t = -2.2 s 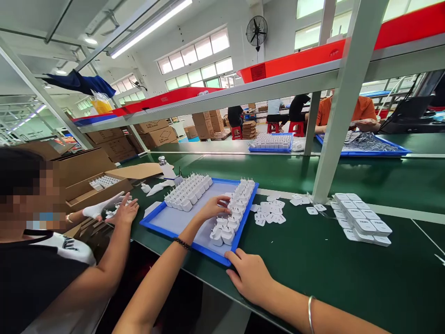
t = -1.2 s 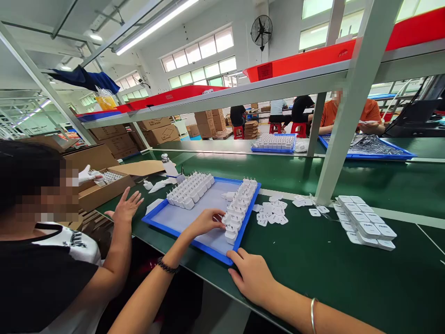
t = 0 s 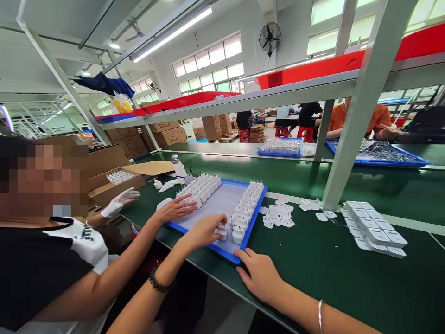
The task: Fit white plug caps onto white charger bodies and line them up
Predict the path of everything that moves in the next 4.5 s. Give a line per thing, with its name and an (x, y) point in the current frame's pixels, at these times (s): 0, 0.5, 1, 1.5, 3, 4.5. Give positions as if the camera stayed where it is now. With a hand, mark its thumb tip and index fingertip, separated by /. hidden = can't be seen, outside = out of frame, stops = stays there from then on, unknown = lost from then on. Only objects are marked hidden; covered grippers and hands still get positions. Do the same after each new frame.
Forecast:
pair of white chargers: (222, 230) (236, 226) stops
pair of white chargers: hidden outside outside (364, 274) (270, 257) (280, 262)
white plug cap: hidden hidden hidden hidden (298, 234) (312, 235)
left hand: (219, 237)/(225, 226) (228, 229)/(223, 203) unknown
right hand: (241, 268)/(233, 256) (263, 263)/(253, 238) outside (366, 296)/(373, 252) (294, 238)/(296, 237) (306, 237)/(307, 228)

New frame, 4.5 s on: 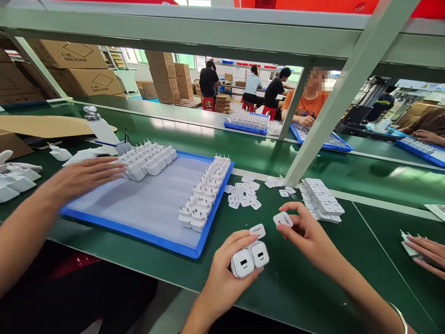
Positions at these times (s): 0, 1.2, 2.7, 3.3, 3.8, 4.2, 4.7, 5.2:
pair of white chargers: (250, 259) (248, 258) (242, 262) (249, 271) (251, 263) (250, 259) (250, 259) (255, 262)
white plug cap: (283, 220) (258, 252) (251, 259) (260, 267) (260, 258) (258, 245) (258, 246) (261, 251)
white plug cap: (257, 231) (256, 232) (252, 236) (261, 244) (266, 231) (251, 263) (250, 264) (253, 268)
left hand: (259, 267)/(260, 240) (260, 265)/(259, 242) (257, 273)/(253, 246) (263, 279)/(261, 252) (264, 274)/(261, 247) (255, 258)/(259, 242) (255, 257)/(260, 241) (250, 260)/(264, 244)
right hand: (278, 223)/(277, 212) (260, 254)/(262, 248) (261, 254)/(264, 248) (257, 251)/(264, 244) (267, 233)/(271, 242) (251, 264)/(264, 275) (249, 263)/(266, 272) (252, 263)/(270, 272)

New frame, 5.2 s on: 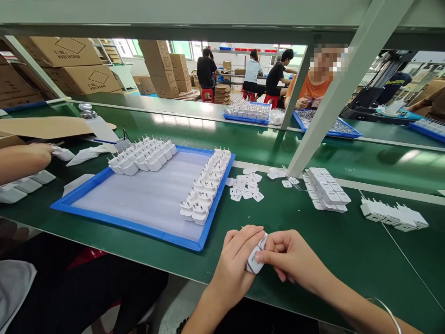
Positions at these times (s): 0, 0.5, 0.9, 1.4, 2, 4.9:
pair of white chargers: (257, 254) (257, 257) (254, 255) (256, 256) (181, 225) (184, 228)
white plug cap: (263, 242) (265, 247) (262, 246) (265, 248) (183, 227) hidden
white plug cap: (255, 260) (251, 264) (246, 263) (248, 264) hidden hidden
left hand: (253, 252)/(265, 235) (258, 255)/(263, 237) (262, 256)/(262, 234) (259, 254)/(263, 236) (156, 242)/(181, 230) unknown
right hand: (254, 255)/(272, 263) (258, 253)/(255, 221) (246, 249)/(247, 237) (243, 256)/(246, 236) (261, 223)/(251, 220) (402, 221)/(398, 206)

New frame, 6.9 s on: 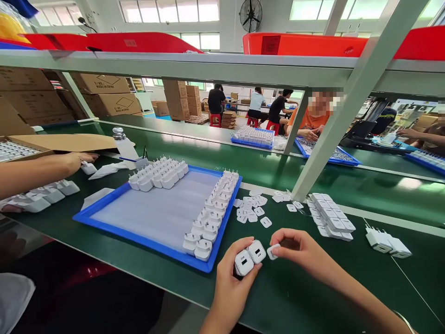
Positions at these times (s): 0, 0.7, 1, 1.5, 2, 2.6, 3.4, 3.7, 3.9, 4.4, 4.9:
pair of white chargers: (250, 257) (256, 263) (257, 265) (260, 268) (261, 270) (254, 265) (255, 268) (257, 271) (262, 277) (265, 283) (262, 277)
white plug cap: (273, 251) (265, 257) (266, 260) (269, 264) (269, 266) (262, 260) (264, 264) (267, 266) (271, 270) (275, 281) (272, 275)
left hand: (258, 262)/(253, 243) (263, 270)/(260, 251) (265, 273)/(263, 253) (267, 275)/(267, 256) (268, 276)/(269, 257) (267, 275)/(260, 255) (269, 281)/(259, 257) (270, 280)/(264, 258) (268, 281)/(271, 263) (277, 298)/(277, 270) (273, 290)/(269, 263)
right hand: (271, 250)/(274, 252) (269, 264)/(279, 273) (271, 266)/(282, 275) (272, 270)/(283, 276) (273, 271)/(284, 277) (263, 263)/(269, 259) (270, 258)/(271, 269) (264, 276)/(274, 271) (262, 285)/(276, 270) (265, 224)/(265, 215) (266, 223)/(266, 216)

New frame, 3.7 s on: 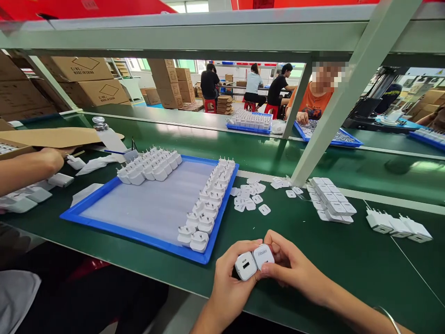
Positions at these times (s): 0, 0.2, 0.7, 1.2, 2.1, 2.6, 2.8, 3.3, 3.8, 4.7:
pair of white chargers: (254, 263) (259, 268) (262, 274) (259, 268) (252, 258) (251, 260) (252, 261) (256, 260) (259, 260) (256, 257)
white plug cap: (264, 257) (268, 261) (273, 272) (269, 266) hidden hidden hidden (263, 249) stops
white plug cap: (264, 210) (264, 210) (264, 209) (264, 207) (262, 258) (252, 262) (253, 263) (254, 264) (256, 264) (252, 260)
left hand: (267, 270)/(260, 249) (266, 271)/(268, 254) (275, 288)/(275, 262) (271, 280)/(266, 255) (262, 262)/(260, 243) (257, 261)/(260, 242) (255, 263)/(261, 243) (256, 264)/(255, 238) (255, 265)/(261, 251) (260, 262)/(253, 250)
right hand: (260, 268)/(272, 260) (258, 277)/(273, 259) (263, 212)/(263, 202) (264, 210)/(264, 203) (265, 259)/(261, 251) (254, 264)/(257, 256) (254, 265)/(257, 255) (259, 267)/(265, 241) (259, 263)/(269, 239) (256, 261)/(268, 252)

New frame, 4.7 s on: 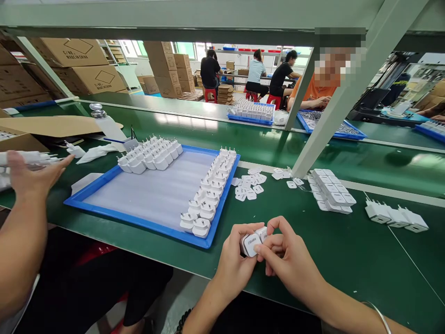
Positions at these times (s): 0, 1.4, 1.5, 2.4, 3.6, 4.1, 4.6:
pair of white chargers: (255, 242) (260, 250) (263, 252) (262, 248) (258, 248) (258, 248) (255, 234)
white plug cap: (263, 234) (270, 246) (273, 248) (271, 246) (269, 249) (269, 249) (260, 230)
white plug cap: (252, 245) (253, 252) (255, 257) (254, 250) (253, 250) (253, 250) (250, 238)
left hand: (259, 248)/(253, 236) (268, 257)/(255, 244) (269, 260)/(257, 246) (264, 258)/(253, 242) (254, 258)/(254, 242) (255, 256)/(254, 240) (259, 240)/(252, 231)
right hand: (256, 246)/(268, 238) (260, 248)/(262, 220) (255, 254)/(250, 222) (260, 261)/(251, 231) (261, 254)/(250, 249) (260, 254)/(250, 250) (270, 238)/(262, 226)

